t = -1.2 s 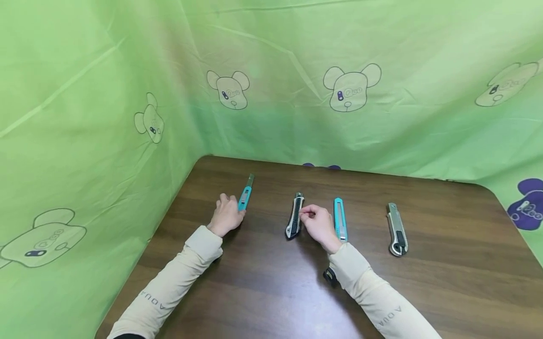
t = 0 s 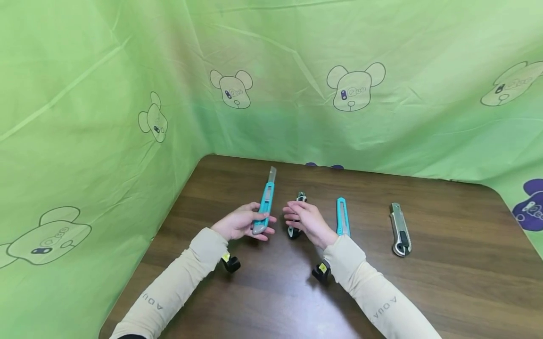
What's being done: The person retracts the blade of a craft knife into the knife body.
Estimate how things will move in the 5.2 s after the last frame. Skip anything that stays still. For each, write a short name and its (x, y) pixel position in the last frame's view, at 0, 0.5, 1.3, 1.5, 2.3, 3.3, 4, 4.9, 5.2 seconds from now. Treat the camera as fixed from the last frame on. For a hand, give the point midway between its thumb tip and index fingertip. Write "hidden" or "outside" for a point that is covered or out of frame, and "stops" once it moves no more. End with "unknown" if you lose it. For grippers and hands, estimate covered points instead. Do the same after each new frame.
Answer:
teal craft knife with grey end: (264, 207) (288, 216) (302, 219) (303, 220) (306, 219) (307, 218) stops
left hand: (273, 213) (297, 221) (311, 250) (312, 249) (316, 248) (318, 246) stops
right hand: (295, 205) (293, 198) (302, 200) (303, 201) (307, 200) stops

